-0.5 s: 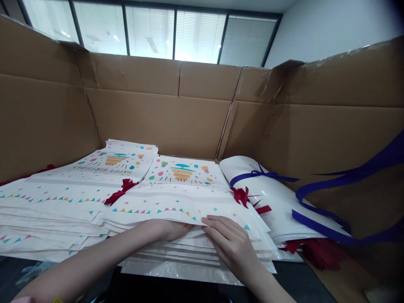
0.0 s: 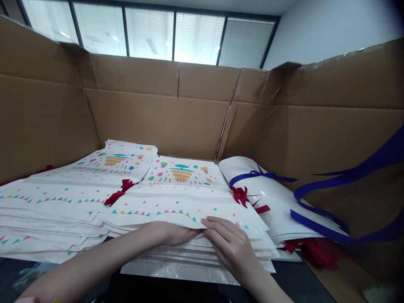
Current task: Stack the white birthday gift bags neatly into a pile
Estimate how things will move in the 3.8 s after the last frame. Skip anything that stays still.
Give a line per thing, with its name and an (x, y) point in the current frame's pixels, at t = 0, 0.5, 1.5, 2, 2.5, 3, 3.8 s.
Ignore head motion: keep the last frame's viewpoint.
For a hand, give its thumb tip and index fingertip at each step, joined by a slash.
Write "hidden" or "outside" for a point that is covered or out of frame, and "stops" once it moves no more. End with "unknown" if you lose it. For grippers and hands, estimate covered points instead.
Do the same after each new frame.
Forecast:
white birthday gift bag: (180, 194) (179, 195) (176, 199) (176, 203) (176, 198) (179, 197) (174, 197)
right hand: (214, 231)/(203, 232) (216, 233)/(205, 234) (203, 245)/(192, 251) (189, 251)/(181, 262) (209, 243)/(200, 249) (213, 242)/(205, 248) (179, 238)/(167, 236)

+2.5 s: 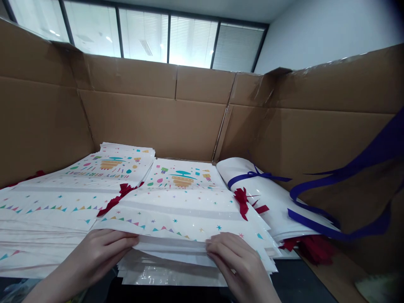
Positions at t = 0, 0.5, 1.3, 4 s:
left hand: (126, 245)/(138, 242) (132, 248)/(142, 244) (147, 253)/(159, 244) (181, 247)/(188, 242)
right hand: (215, 248)/(207, 255) (219, 247)/(211, 253) (184, 244)/(172, 243) (203, 240)/(193, 242)

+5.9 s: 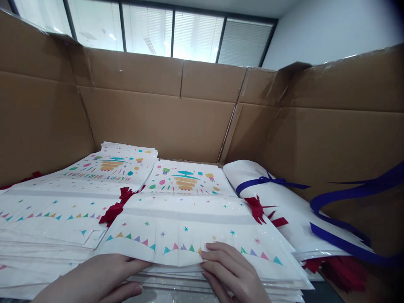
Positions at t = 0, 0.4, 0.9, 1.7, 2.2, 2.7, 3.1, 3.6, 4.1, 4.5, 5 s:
white birthday gift bag: (185, 207) (185, 207) (186, 208) (176, 209) stops
right hand: (210, 264)/(201, 268) (210, 265)/(201, 268) (212, 267)/(203, 271) (209, 272)/(204, 266) (202, 262)/(202, 262) (204, 260)/(205, 262) (216, 268)/(214, 267) (214, 262)/(210, 259) (199, 256)/(197, 255) (189, 253)/(185, 249) (142, 212)/(138, 203)

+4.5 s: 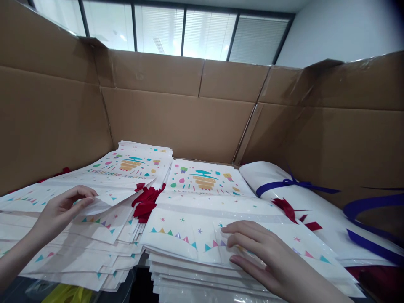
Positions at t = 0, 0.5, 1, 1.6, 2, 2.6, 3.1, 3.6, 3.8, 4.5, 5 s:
white birthday gift bag: (106, 181) (107, 187) (109, 192) (112, 190) (145, 183) (210, 208) (217, 208) (215, 205) (214, 204) (209, 201) (199, 202)
left hand: (94, 198)/(91, 201) (106, 206)/(108, 208) (103, 222)/(106, 225) (104, 225)/(112, 206) (96, 227)/(115, 216) (201, 244)/(211, 244) (224, 248)/(228, 249) (201, 239)/(200, 248) (203, 240)/(197, 248) (129, 220)/(137, 225) (146, 241)/(153, 209)
right hand: (233, 253)/(227, 250) (179, 210)/(174, 201) (163, 204)/(157, 195) (161, 181)/(160, 187) (201, 176)/(199, 182) (302, 222)/(290, 222) (297, 254)/(287, 263) (278, 248)/(295, 258) (271, 252)/(290, 260) (274, 226)/(278, 236) (264, 225)/(270, 235)

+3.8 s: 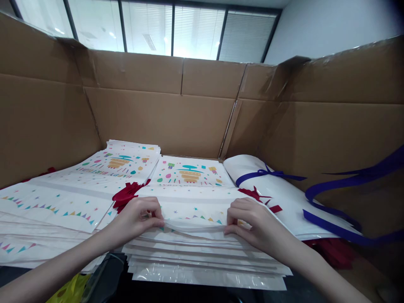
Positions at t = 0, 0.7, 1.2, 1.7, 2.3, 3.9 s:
white birthday gift bag: (189, 194) (182, 192) (163, 192) (161, 193) (156, 194) (192, 191)
left hand: (166, 220)/(160, 227) (102, 208)/(112, 213) (113, 223)/(125, 199) (107, 220)/(123, 216) (99, 191)/(126, 191) (174, 230)/(181, 214)
right hand: (224, 227)/(236, 232) (228, 206)/(233, 215) (223, 207)/(229, 215) (218, 207)/(224, 218) (215, 204)/(221, 214) (232, 210)/(228, 213)

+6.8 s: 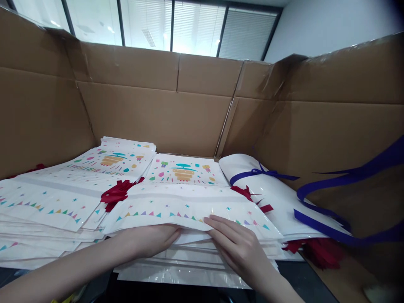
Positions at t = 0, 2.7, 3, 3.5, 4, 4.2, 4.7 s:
white birthday gift bag: (86, 179) (86, 179) (86, 179) (76, 176) (62, 169) (64, 167) (92, 162)
left hand: (183, 232)/(195, 210) (221, 241)/(235, 224) (111, 248)/(126, 254) (64, 222)/(79, 218) (66, 175)/(69, 179) (61, 176)/(68, 177) (48, 189)/(57, 185)
right hand: (221, 233)/(206, 232) (244, 240)/(230, 237) (235, 250)/(232, 245) (187, 221)/(188, 225) (102, 184)/(95, 171) (94, 171)/(92, 176) (154, 145)/(151, 151)

